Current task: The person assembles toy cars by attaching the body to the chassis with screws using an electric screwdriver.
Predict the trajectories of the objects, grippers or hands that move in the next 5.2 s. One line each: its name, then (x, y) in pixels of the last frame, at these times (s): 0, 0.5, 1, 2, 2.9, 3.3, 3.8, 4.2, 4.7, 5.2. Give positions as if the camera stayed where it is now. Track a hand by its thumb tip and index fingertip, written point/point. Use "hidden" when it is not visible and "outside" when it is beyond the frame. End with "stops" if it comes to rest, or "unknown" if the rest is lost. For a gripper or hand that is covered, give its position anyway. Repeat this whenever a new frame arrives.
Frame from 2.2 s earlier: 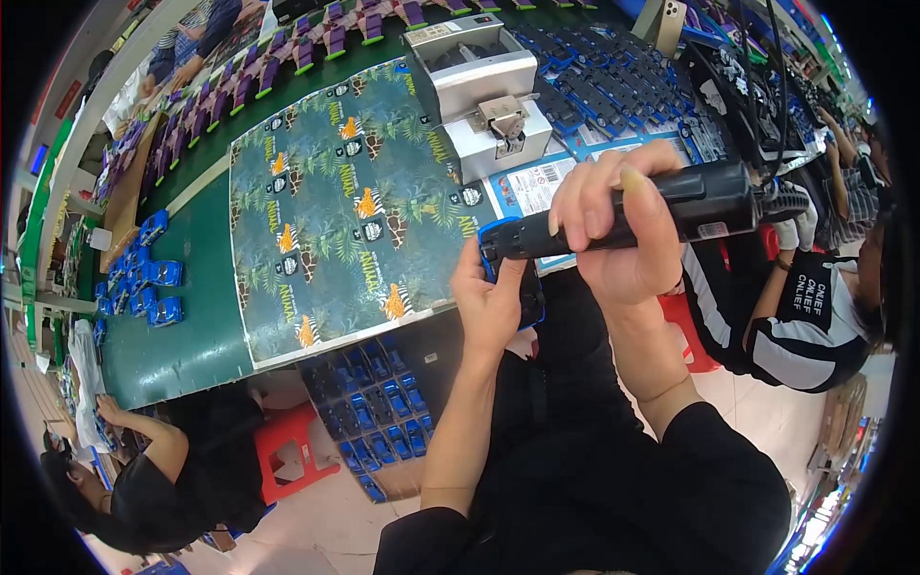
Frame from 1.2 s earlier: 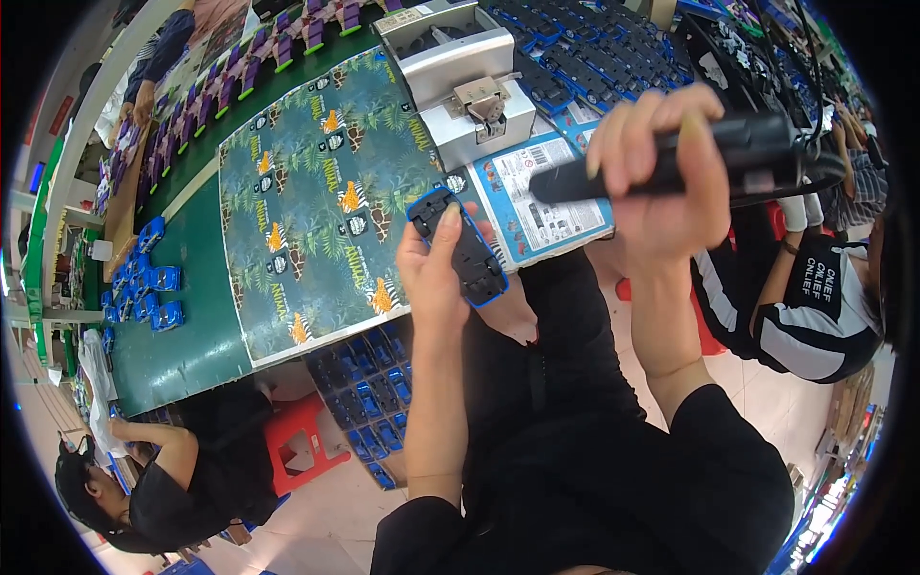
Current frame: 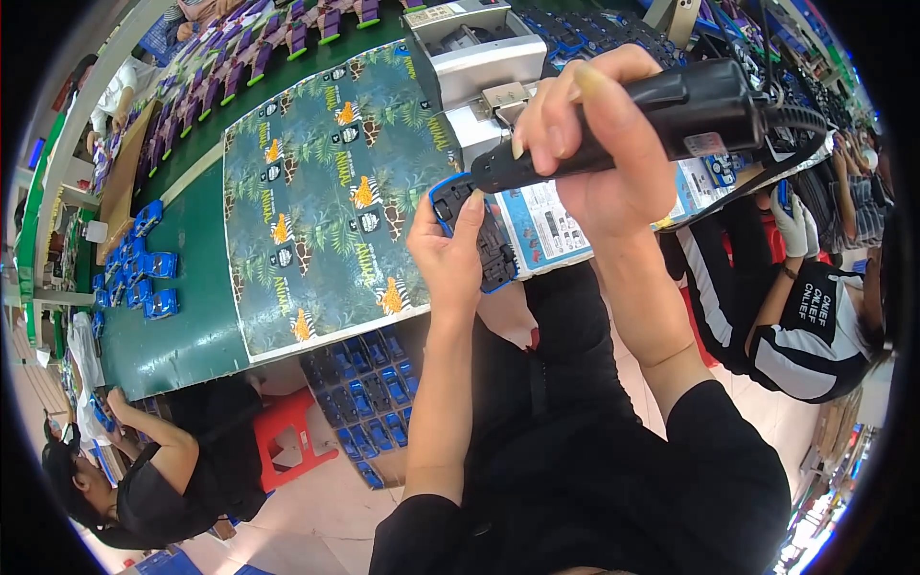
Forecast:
black electric screwdriver: (618, 129) (577, 149) (581, 157) (635, 123) (578, 237) (585, 240) (674, 248) (626, 175) (614, 180) (614, 168)
blue toy car with black chassis: (476, 233) (478, 233) (476, 236) (437, 230) (437, 229) (438, 229) (431, 237) (422, 246) (429, 244) (438, 237)
left hand: (477, 197)/(470, 187) (481, 199)/(464, 182) (480, 203)/(463, 184) (445, 224)/(421, 188) (413, 204)/(428, 193) (410, 206)/(423, 194) (378, 219)/(421, 188) (387, 231)/(428, 203) (397, 232)/(428, 212) (422, 211)/(442, 206)
right hand: (601, 96)/(578, 101) (473, 160)/(516, 145) (502, 162)/(523, 148) (606, 83)/(590, 99) (489, 282)/(523, 244) (520, 273)/(541, 240) (689, 261)/(666, 221) (573, 163)/(585, 165) (584, 170)/(593, 155) (594, 146)/(597, 140)

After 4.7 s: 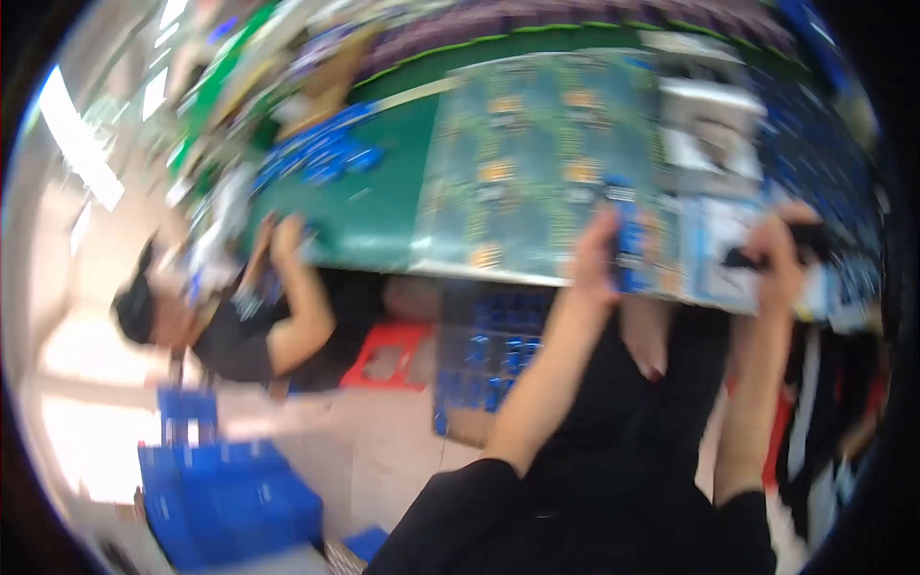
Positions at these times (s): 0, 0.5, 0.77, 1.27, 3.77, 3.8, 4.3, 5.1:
black electric screwdriver: (783, 247) (787, 237) (787, 239) (792, 241) (781, 245) (764, 243) (786, 251) (789, 250)
blue toy car with black chassis: (624, 234) (635, 231) (635, 231) (647, 229) (655, 235) (644, 240) (631, 240) (623, 237)
left hand: (603, 212)/(632, 207) (631, 203)/(648, 207) (634, 204)/(648, 208) (648, 205)/(657, 205) (646, 206)/(667, 209) (628, 207)/(654, 214) (608, 206)/(645, 204) (591, 204)/(639, 200)
right hand: (764, 227)/(775, 217) (777, 210)/(781, 206) (779, 212)/(782, 206) (786, 213)/(786, 210) (764, 235)/(761, 220) (764, 235)/(761, 220) (753, 225)/(764, 225) (747, 224)/(763, 221)

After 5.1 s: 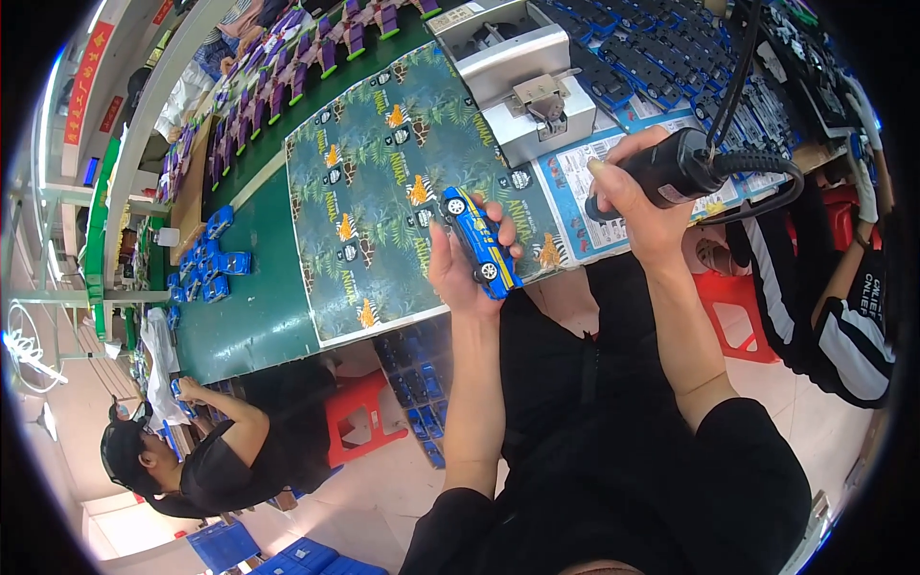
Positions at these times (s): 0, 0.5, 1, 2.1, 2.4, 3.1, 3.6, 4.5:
black electric screwdriver: (654, 174) (654, 174) (683, 185) (651, 173) (637, 158) (613, 172) (640, 173) (651, 228)
blue toy car with black chassis: (477, 243) (475, 244) (512, 229) (529, 225) (534, 228) (536, 231) (533, 230) (558, 173)
left hand: (430, 229)/(478, 199) (429, 227)/(477, 198) (522, 212)/(510, 196) (549, 211)/(532, 185) (556, 214)/(539, 189) (558, 217)/(544, 192) (553, 217)/(535, 190) (567, 194)/(531, 156)
right hand: (589, 175)/(609, 159) (588, 174)/(607, 164) (640, 162)/(648, 153) (658, 145)/(630, 124) (611, 136)/(604, 129) (534, 213)/(563, 167) (566, 182)/(597, 157) (661, 272)/(651, 244)

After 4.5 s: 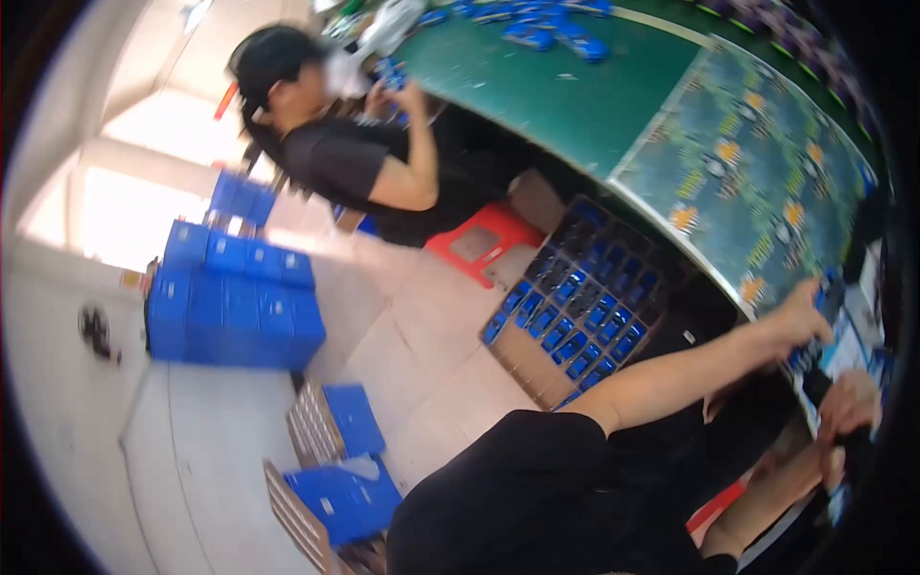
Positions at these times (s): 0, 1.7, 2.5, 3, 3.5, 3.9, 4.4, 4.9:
black electric screwdriver: (844, 417) hidden hidden (860, 373) (857, 387) (855, 389) (852, 385) (812, 517)
blue toy car with black chassis: (822, 313) (725, 171) (729, 157) (684, 126) (726, 199) (776, 194) (607, 58) (622, 65)
left hand: (815, 331)/(821, 282) (739, 216)/(731, 175) (723, 193)/(724, 168) (664, 114)/(698, 124) (679, 150)/(733, 175) (766, 233)/(779, 182) (642, 137)/(625, 81) (821, 399)/(831, 366)

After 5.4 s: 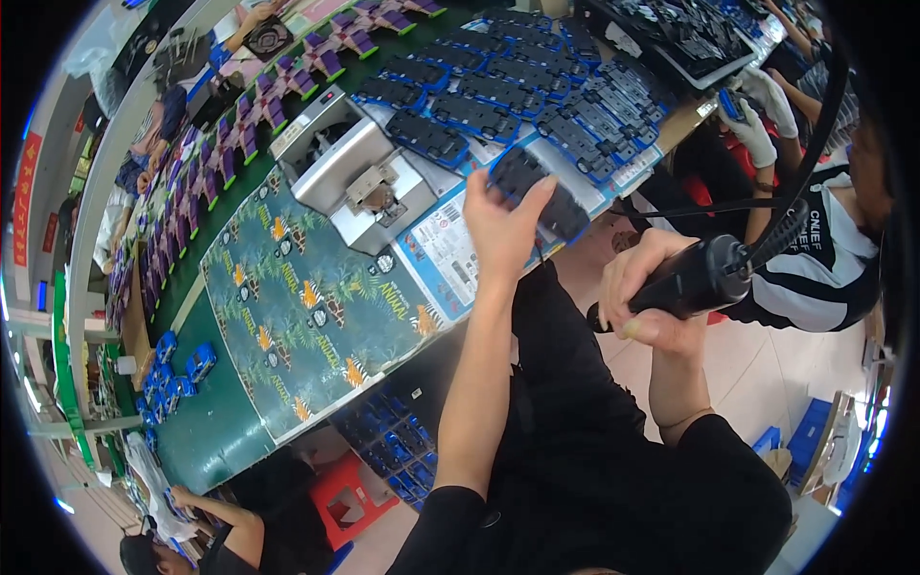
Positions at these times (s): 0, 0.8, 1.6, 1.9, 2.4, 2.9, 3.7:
black electric screwdriver: (678, 283) (449, 322) (493, 273) (455, 195) (342, 152) (385, 209) (388, 286)
blue toy car with black chassis: (539, 196) (434, 340) (422, 340) (411, 337) (389, 320) (401, 316) (405, 319)
left hand: (537, 179)/(512, 173) (440, 317)/(431, 298) (413, 312)/(422, 302) (398, 309)/(409, 301) (370, 290)/(383, 284) (390, 286)/(393, 275) (399, 286)/(392, 274)
right hand: (623, 332)/(629, 289) (431, 314)/(426, 298) (539, 244)/(508, 229) (444, 163)/(433, 148) (275, 183)/(296, 176) (341, 183)/(349, 187) (334, 315)/(362, 281)

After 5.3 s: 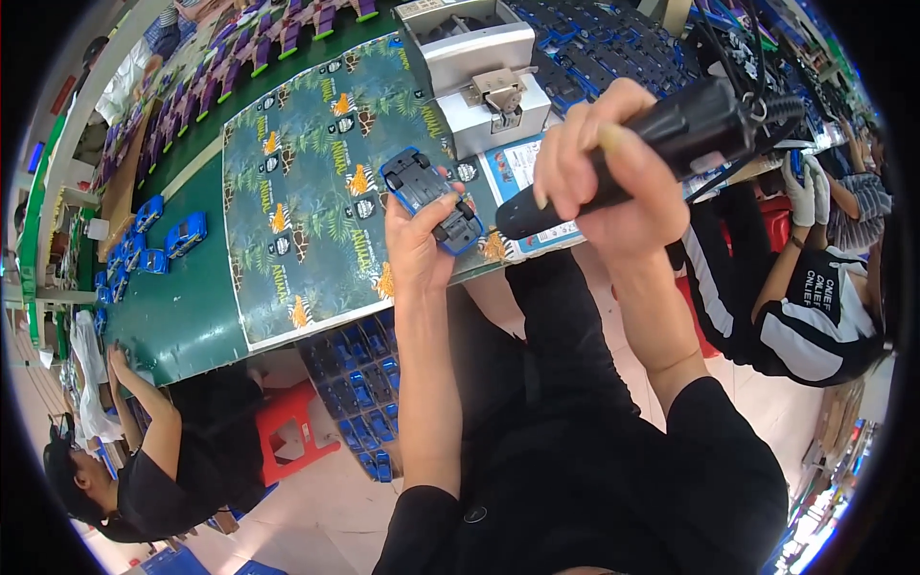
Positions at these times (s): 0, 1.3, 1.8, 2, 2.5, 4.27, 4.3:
black electric screwdriver: (625, 158) (624, 40) (642, 23) (609, 45) (571, 14) (586, 165) (584, 166)
right hand: (606, 138)/(596, 143) (705, 1)/(653, 5) outside (563, 10)/(567, 20) (555, 20)/(559, 25) (541, 162)/(549, 162) (541, 165)/(549, 164)

